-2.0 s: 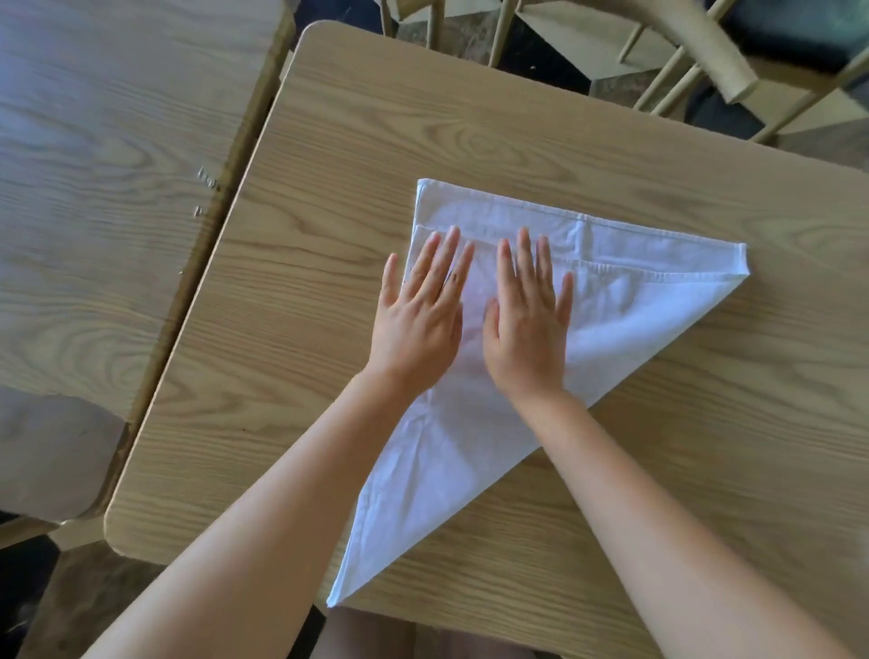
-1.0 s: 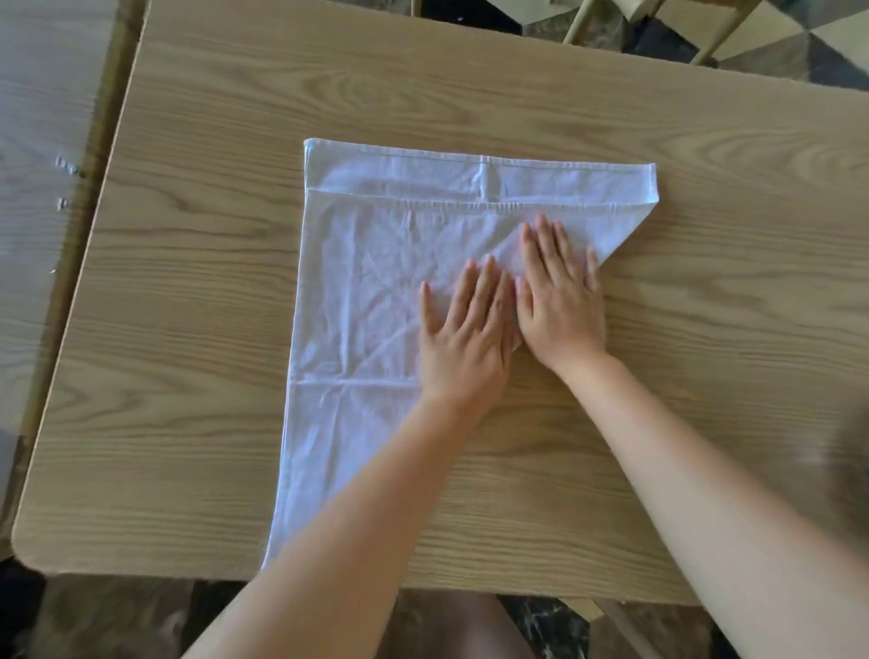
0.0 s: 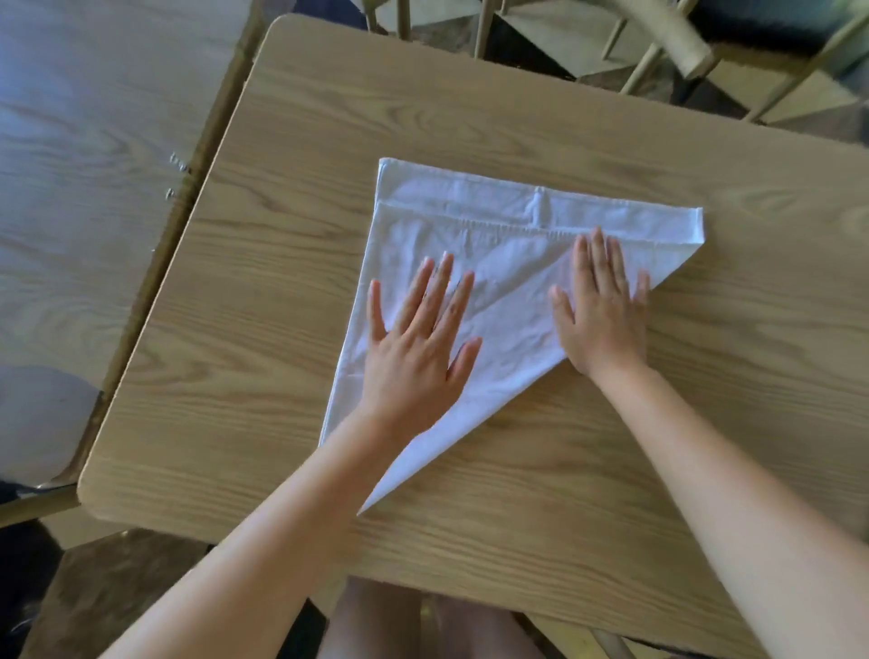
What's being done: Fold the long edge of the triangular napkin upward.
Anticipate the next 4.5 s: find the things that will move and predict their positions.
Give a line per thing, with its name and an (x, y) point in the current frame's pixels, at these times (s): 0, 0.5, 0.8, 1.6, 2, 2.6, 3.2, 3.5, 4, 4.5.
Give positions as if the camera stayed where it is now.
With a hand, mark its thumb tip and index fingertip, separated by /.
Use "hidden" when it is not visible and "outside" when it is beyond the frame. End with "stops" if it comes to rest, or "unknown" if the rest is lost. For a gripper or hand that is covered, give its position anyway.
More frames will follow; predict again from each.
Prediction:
white cloth napkin: (475, 292) (463, 312) (462, 309) (458, 322) (459, 328) (464, 331) (461, 331) (465, 334) (538, 373) (554, 403)
left hand: (469, 333)/(461, 274) (461, 208)/(453, 147) (453, 216)/(439, 159) (431, 201)/(442, 199) (422, 259)/(426, 233) (495, 269)/(498, 219) (451, 224)/(422, 178) (473, 230)/(444, 177) (585, 291)/(582, 224) (599, 312)/(599, 247)
right hand: (557, 284)/(584, 237) (633, 234)/(672, 191) (637, 241)/(656, 196) (683, 237)/(656, 242) (668, 281)/(658, 255) (615, 248)/(628, 206) (666, 254)/(663, 230) (686, 272)/(684, 276) (765, 471)/(768, 460) (794, 532)/(784, 524)

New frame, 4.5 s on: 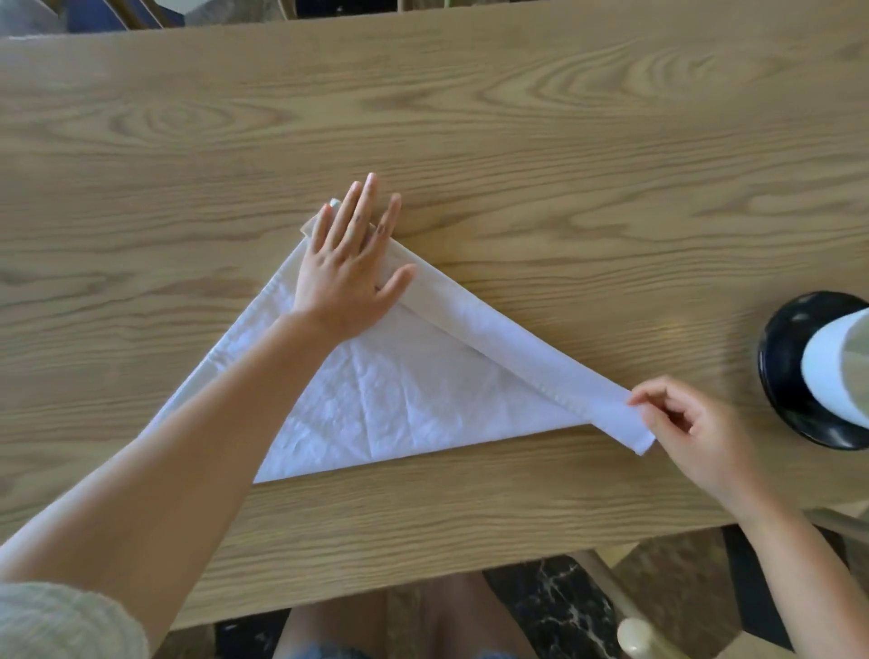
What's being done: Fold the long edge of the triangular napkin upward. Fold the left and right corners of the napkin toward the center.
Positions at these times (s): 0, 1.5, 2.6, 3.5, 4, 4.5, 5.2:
white cloth napkin: (387, 374) (323, 376) (330, 369) (330, 369) (318, 354) (303, 366) (229, 381)
left hand: (409, 263)/(389, 194) (356, 293)/(324, 236) (360, 270)/(357, 209) (355, 271)/(365, 219) (211, 449)/(173, 402) (139, 497)/(98, 480) (50, 437)/(170, 416)
right hand: (637, 411)/(623, 410) (333, 207)/(341, 203) (430, 332)/(431, 277) (360, 404)/(377, 346) (271, 412)/(274, 349) (270, 417)/(274, 350) (161, 434)/(173, 403)

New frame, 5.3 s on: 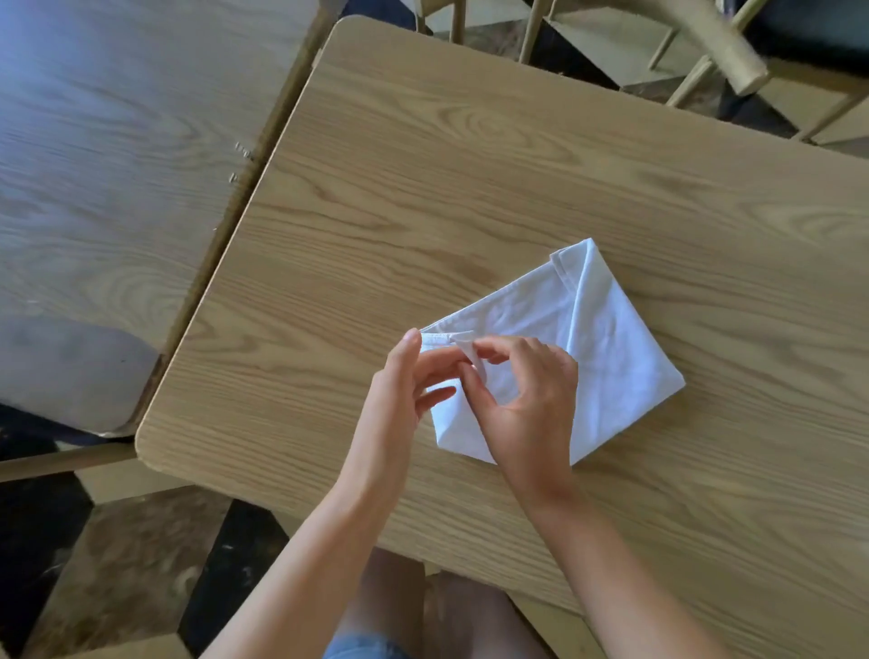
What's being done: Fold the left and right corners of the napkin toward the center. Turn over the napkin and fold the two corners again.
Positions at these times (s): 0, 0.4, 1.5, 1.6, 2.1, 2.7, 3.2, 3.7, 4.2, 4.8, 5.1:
white cloth napkin: (559, 351) (566, 360) (555, 353) (557, 353) (559, 355) (569, 350) (572, 353) (592, 337) (818, 219) (625, 346) (610, 381)
left hand: (418, 333)/(491, 357) (519, 318)/(525, 295) (496, 376)/(487, 318) (491, 377)/(478, 319) (547, 498)/(592, 444) (548, 306)/(552, 258) (515, 288)/(520, 278) (528, 277)/(534, 265) (624, 218)/(639, 205) (596, 411)/(600, 325) (567, 473)/(594, 379)
right hand: (463, 353)/(473, 344) (569, 283)/(567, 289) (556, 273)/(563, 221) (556, 272)/(563, 221) (558, 273)/(564, 220) (602, 263)/(634, 212) (615, 305)/(625, 297) (633, 291)/(644, 290) (841, 272)/(834, 259) (616, 364)/(631, 312) (594, 415)/(616, 358)

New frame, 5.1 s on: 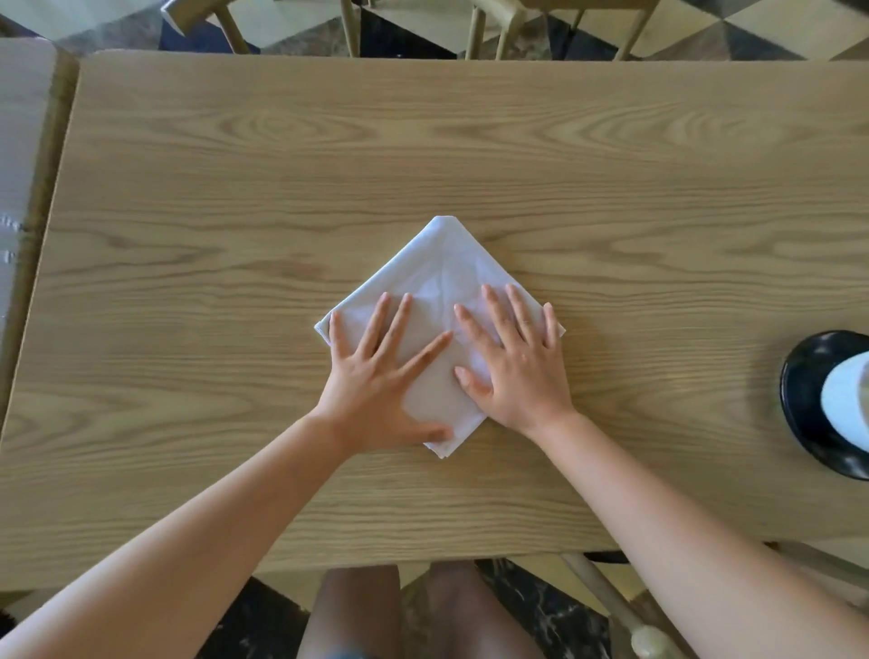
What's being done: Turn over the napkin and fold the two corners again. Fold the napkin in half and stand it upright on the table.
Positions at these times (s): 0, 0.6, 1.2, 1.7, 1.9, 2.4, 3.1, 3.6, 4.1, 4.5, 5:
white cloth napkin: (441, 330) (451, 388) (452, 382) (451, 386) (452, 348) (456, 341) (457, 334) (453, 331) (456, 324) (450, 335) (452, 331)
left hand: (443, 430)/(446, 333) (427, 495)/(435, 427) (410, 432)/(427, 439) (399, 445)/(410, 445) (402, 384)/(412, 378) (420, 306)/(417, 307) (442, 337)/(456, 292) (408, 338)/(430, 298) (420, 332)/(429, 271) (458, 226)/(456, 298) (474, 267)/(448, 298)
right hand: (457, 366)/(462, 306) (496, 472)/(479, 435) (504, 427)/(491, 437) (513, 438)/(501, 434) (513, 393)/(512, 389) (512, 331)/(512, 342) (467, 334)/(476, 287) (486, 360)/(487, 314) (499, 359)/(517, 307) (531, 386)/(569, 373) (538, 378)/(557, 359)

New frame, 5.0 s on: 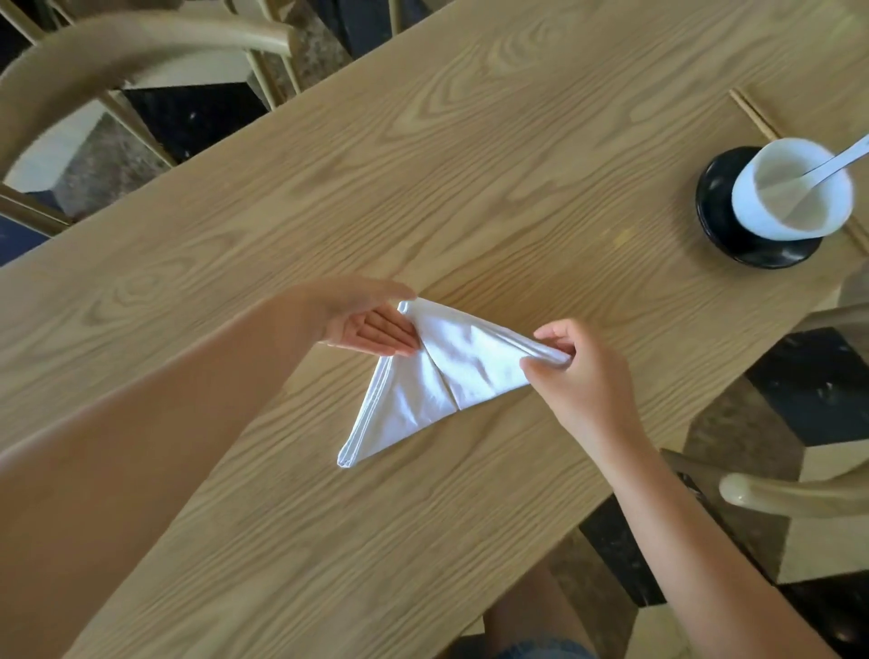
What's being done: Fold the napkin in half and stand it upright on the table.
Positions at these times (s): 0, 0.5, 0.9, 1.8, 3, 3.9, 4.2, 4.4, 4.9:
white cloth napkin: (441, 374) (400, 389) (399, 383) (390, 386) (401, 383) (409, 417) (430, 417) (471, 422) (734, 484)
left hand: (416, 298)/(412, 338) (413, 317)/(409, 331) (394, 334)/(402, 333) (382, 419)/(366, 375) (363, 381)/(360, 365) (393, 421)/(397, 386) (402, 427)/(415, 386) (442, 433)/(457, 389) (716, 496)/(713, 439)
right hand: (533, 358)/(536, 332) (420, 408)/(421, 399) (363, 434)/(355, 441) (385, 374)/(366, 324) (435, 406)/(429, 363) (449, 415)/(449, 409) (478, 415)/(474, 404) (520, 425)/(518, 407) (789, 493)/(783, 470)

